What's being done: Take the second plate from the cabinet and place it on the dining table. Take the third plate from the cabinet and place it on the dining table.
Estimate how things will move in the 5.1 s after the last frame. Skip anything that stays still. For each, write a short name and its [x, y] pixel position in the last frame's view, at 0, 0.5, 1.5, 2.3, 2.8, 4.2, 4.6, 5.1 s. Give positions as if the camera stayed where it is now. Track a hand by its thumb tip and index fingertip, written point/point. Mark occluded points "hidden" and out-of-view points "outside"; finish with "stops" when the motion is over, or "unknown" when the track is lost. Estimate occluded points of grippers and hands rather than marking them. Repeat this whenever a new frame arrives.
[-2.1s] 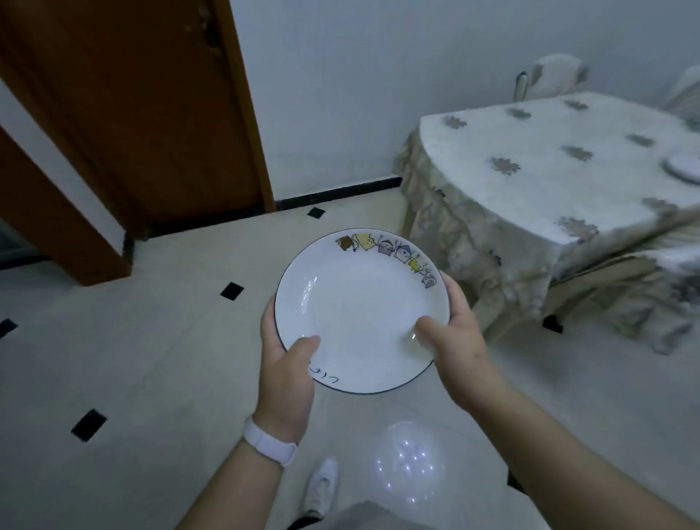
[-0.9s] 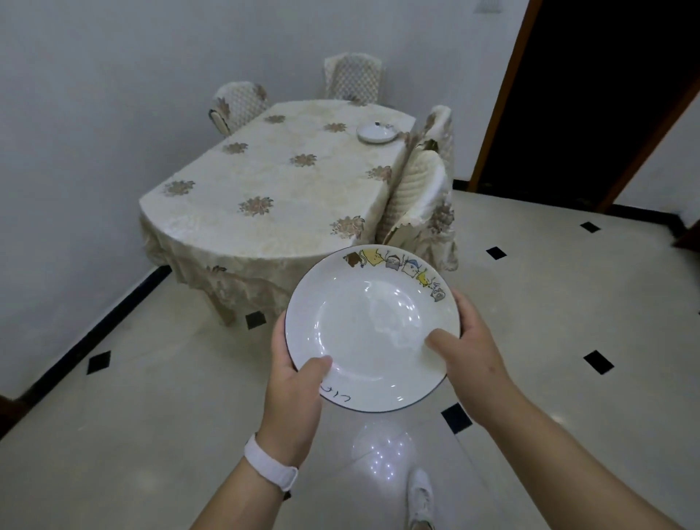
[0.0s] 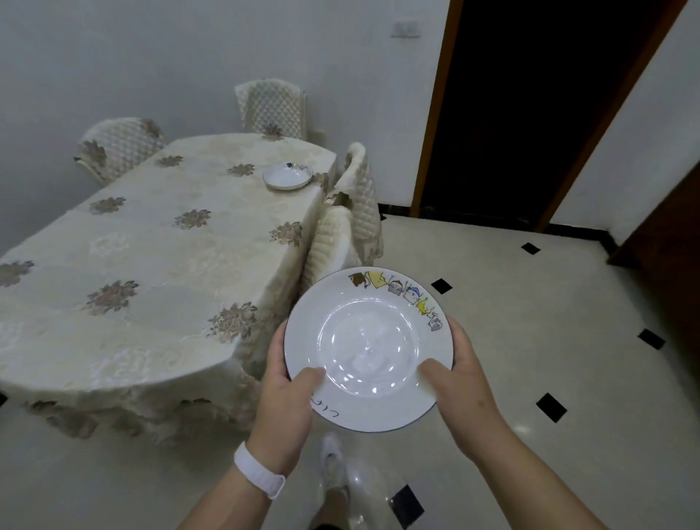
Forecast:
white plate with cartoon rim: [369, 349] [312, 218] [272, 187] [236, 242] [234, 261] [228, 264] stops
left hand: [321, 374]/[306, 315] [280, 230]/[268, 198] [263, 193]/[238, 173] [231, 248]/[204, 238] [227, 270]/[203, 265] [256, 239]/[237, 242] [288, 223]/[267, 228] [314, 255]/[293, 269]
right hand: [425, 371]/[421, 314] [345, 217]/[340, 184] [303, 174]/[287, 148] [261, 226]/[243, 216] [256, 242]/[242, 235] [264, 214]/[252, 214] [285, 207]/[266, 210] [306, 234]/[285, 243]

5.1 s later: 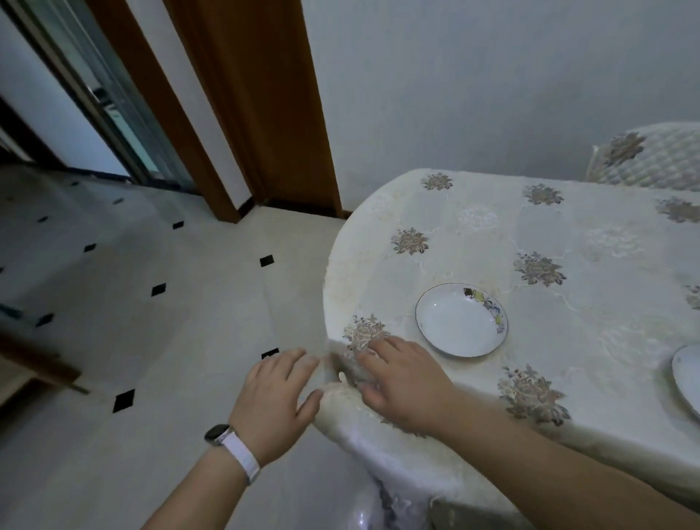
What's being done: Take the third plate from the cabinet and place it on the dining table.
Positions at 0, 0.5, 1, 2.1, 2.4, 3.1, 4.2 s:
left hand: [316, 393]/[312, 369] [57, 506]/[66, 480] outside outside outside outside outside
right hand: [363, 386]/[360, 358] [100, 471]/[111, 433] outside outside outside outside outside

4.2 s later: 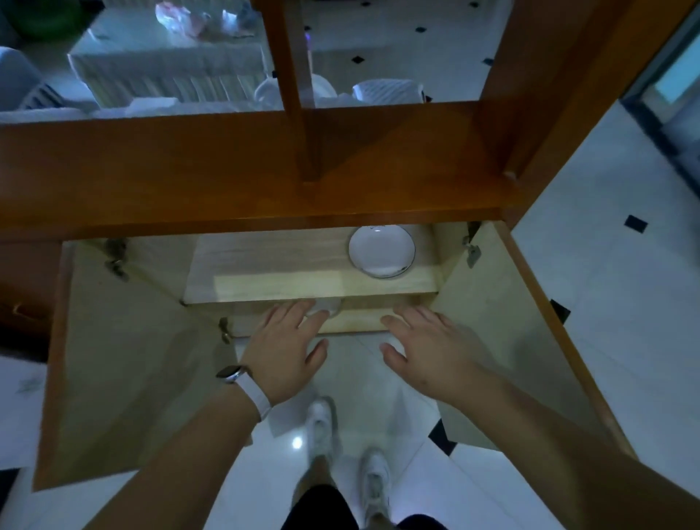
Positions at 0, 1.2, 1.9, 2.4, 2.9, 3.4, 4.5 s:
white plate with cartoon rim: [382, 249] [382, 249] [382, 247] [380, 262] [380, 291] [410, 295] outside
left hand: [320, 343]/[320, 323] [343, 276]/[343, 268] [356, 256]/[353, 245] [351, 268]/[351, 253] [343, 299]/[342, 278] [360, 302]/[356, 269] [631, 379]/outside
right hand: [384, 343]/[384, 316] [398, 282]/[414, 274] [398, 257]/[408, 249] [403, 283]/[413, 269] [413, 317]/[420, 290] [451, 325]/[469, 286] outside

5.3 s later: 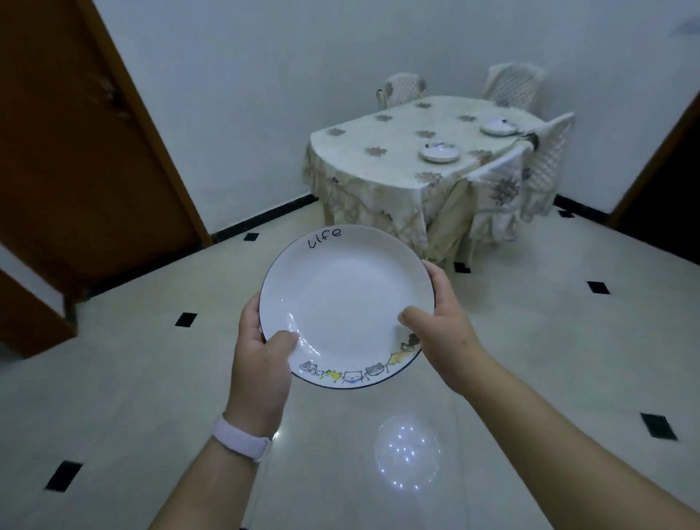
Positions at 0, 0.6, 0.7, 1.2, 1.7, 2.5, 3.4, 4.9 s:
white plate with cartoon rim: [347, 306] [433, 233] [425, 217] [373, 149] [373, 139] [339, 112] [291, 102] [356, 101]
left hand: [293, 340]/[286, 291] [387, 252]/[390, 214] [385, 233]/[385, 201] [346, 161]/[346, 137] [350, 147]/[350, 130] [321, 124]/[316, 107] [276, 107]/[276, 95] [346, 101]/[355, 92]
right hand: [403, 314]/[404, 263] [473, 248]/[484, 206] [463, 230]/[473, 192] [401, 158]/[405, 133] [397, 148]/[398, 126] [359, 114]/[357, 99] [306, 106]/[307, 96] [357, 108]/[370, 106]

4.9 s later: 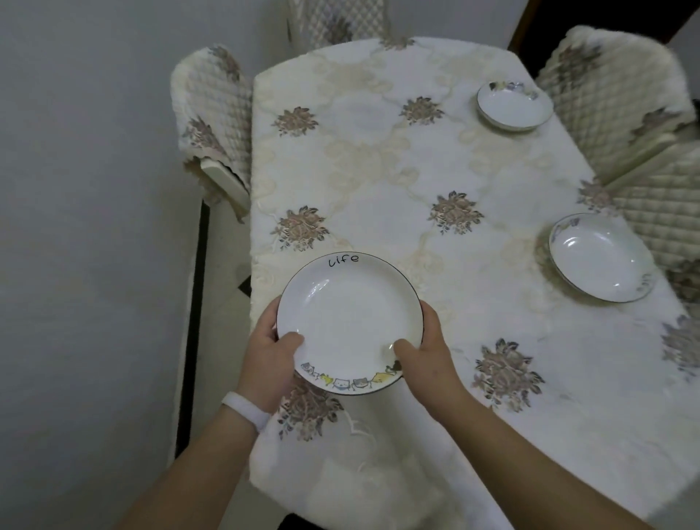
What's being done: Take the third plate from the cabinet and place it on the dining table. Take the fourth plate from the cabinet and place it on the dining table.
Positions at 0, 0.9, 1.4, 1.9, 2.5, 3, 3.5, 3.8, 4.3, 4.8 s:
white plate with cartoon rim: [350, 322] [345, 287] [346, 288] [343, 288] [343, 288] [343, 288] hidden hidden hidden hidden
left hand: [300, 339]/[300, 294] [306, 296]/[307, 268] [307, 295]/[306, 271] [303, 300]/[298, 266] [417, 391]/[427, 351] outside outside outside outside outside
right hand: [397, 346]/[405, 300] [380, 309]/[390, 276] [382, 307]/[389, 279] [405, 315]/[420, 294] [541, 453]/[565, 419] outside outside outside outside outside

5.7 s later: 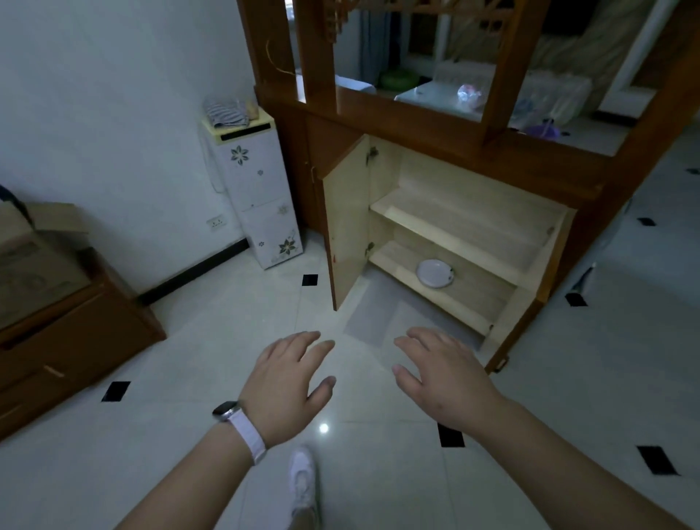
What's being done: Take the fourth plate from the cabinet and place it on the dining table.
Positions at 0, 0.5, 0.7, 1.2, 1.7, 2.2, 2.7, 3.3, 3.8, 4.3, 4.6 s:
left hand: [329, 381]/[325, 351] [296, 244]/[303, 235] [308, 229]/[314, 221] [356, 217]/[363, 207] [403, 195]/[405, 194] [409, 200]/[409, 202] [402, 250]/[404, 247] [408, 271]/[409, 269] [421, 268]/[422, 270] [420, 272]/[424, 268] [419, 278]/[425, 271]
right hand: [396, 366]/[396, 342] [358, 248]/[369, 236] [362, 233]/[372, 222] [405, 221]/[416, 216] [447, 202]/[453, 202] [445, 210]/[451, 209] [427, 259]/[432, 258] [435, 286]/[444, 287] [442, 281]/[443, 283] [443, 285]/[448, 283] [442, 293]/[448, 292]

